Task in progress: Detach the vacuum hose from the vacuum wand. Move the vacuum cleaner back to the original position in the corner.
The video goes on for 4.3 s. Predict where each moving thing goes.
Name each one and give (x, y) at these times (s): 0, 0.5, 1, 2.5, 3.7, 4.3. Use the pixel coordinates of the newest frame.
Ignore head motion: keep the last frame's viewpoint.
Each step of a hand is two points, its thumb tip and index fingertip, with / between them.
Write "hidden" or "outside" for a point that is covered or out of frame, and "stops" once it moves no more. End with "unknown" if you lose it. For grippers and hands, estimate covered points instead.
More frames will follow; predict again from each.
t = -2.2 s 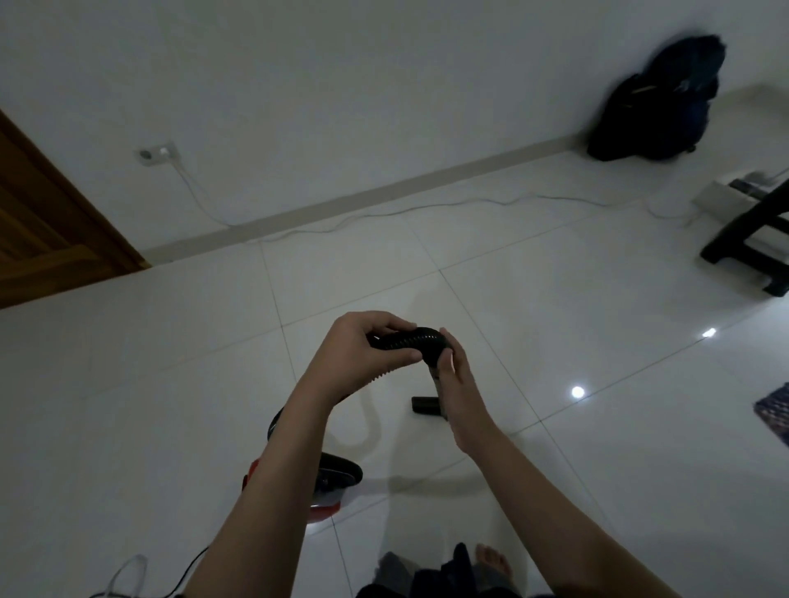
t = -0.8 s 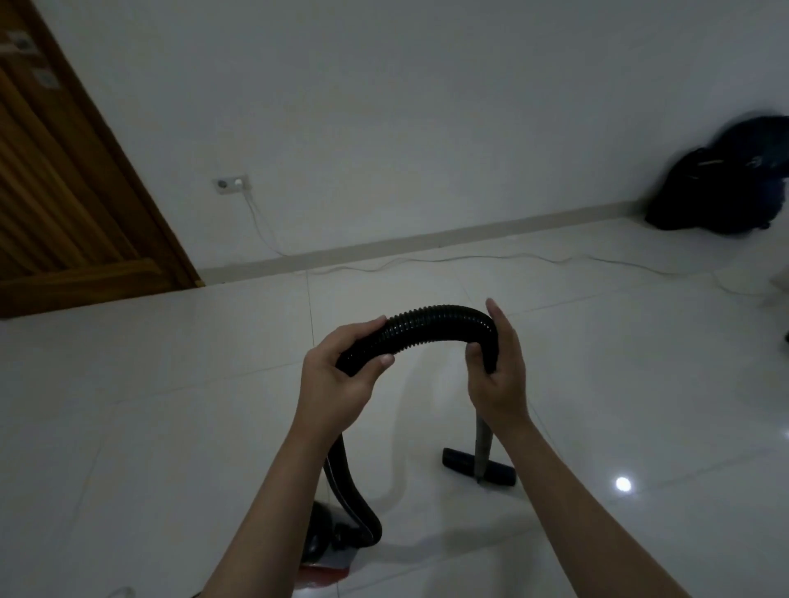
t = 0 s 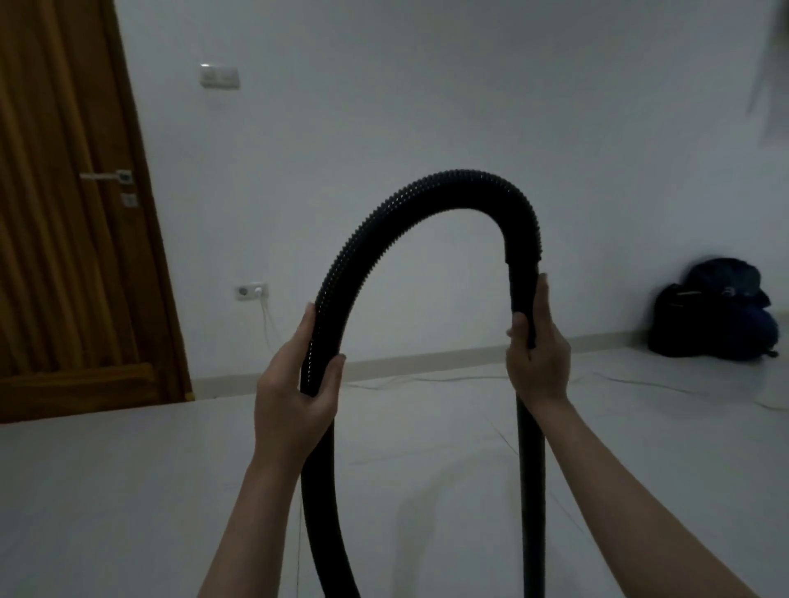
black ribbed vacuum hose: (339, 290) (324, 342) (333, 375) (291, 405) (309, 484) (309, 484)
black vacuum wand with floor nozzle: (530, 432) (523, 455) (498, 426) (404, 474) (399, 494) (407, 489)
left hand: (341, 360)/(311, 304) (347, 441)/(314, 396) (362, 470)/(332, 425) (357, 567)/(316, 514) outside outside
right hand: (522, 309)/(545, 269) (510, 403)/(541, 370) (492, 417)/(516, 388) (395, 518)/(420, 477) (391, 523)/(414, 486) (401, 513)/(424, 479)

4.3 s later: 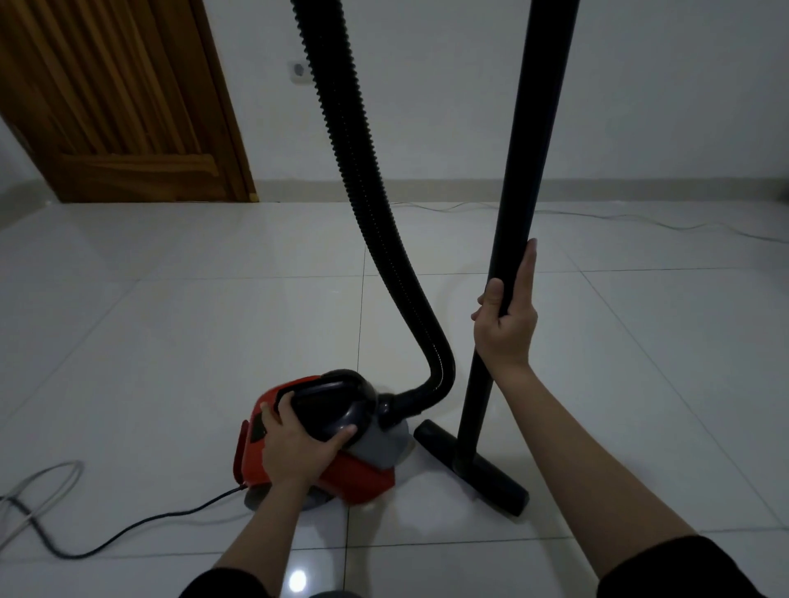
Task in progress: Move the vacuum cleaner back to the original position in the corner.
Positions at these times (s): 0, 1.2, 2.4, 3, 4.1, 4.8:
red and black vacuum cleaner body: (327, 441) (330, 435) (334, 438) (334, 438) (252, 434) outside
black ribbed vacuum hose: (370, 197) (370, 197) (370, 197) (370, 197) outside hidden
black vacuum wand with floor nozzle: (510, 247) (514, 255) (515, 256) (516, 246) (482, 57) outside
left hand: (357, 430)/(294, 396) (327, 450)/(266, 431) (326, 452)/(265, 429) (347, 381)/(331, 346) (252, 360)/(247, 322) outside
right hand: (499, 271)/(537, 239) (505, 266)/(544, 234) (509, 261)/(545, 231) (505, 266)/(539, 235) (465, 103)/(502, 77) outside

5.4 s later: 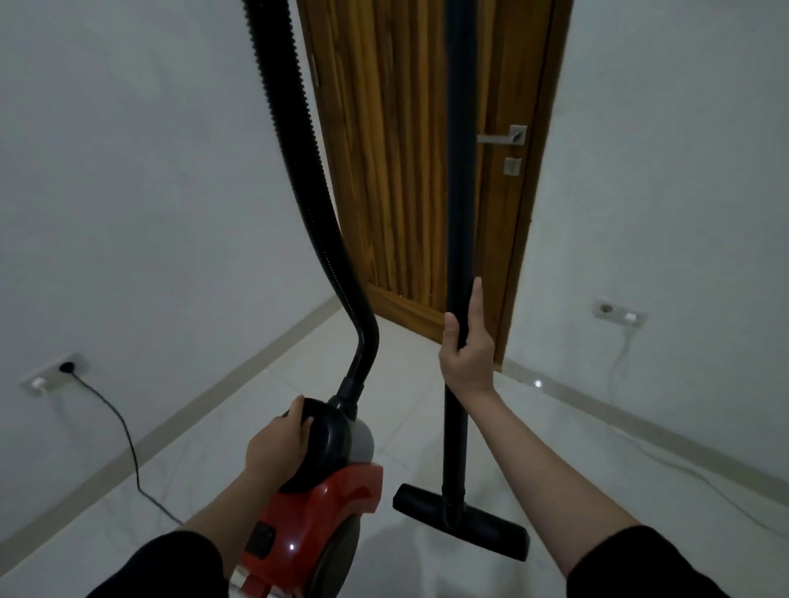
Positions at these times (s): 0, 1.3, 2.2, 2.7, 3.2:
red and black vacuum cleaner body: (311, 496) (306, 277) (312, 321) stops
black ribbed vacuum hose: (314, 203) (296, 187) (313, 253) stops
black vacuum wand with floor nozzle: (460, 271) (341, 196) (338, 253) stops
left hand: (309, 413)/(300, 391) (301, 258)/(297, 254) (312, 304)/(309, 306) (312, 308)/(309, 304) (318, 299)/(310, 296)
right hand: (446, 311)/(477, 278) (337, 205)/(346, 197) (336, 260)/(342, 252) stops

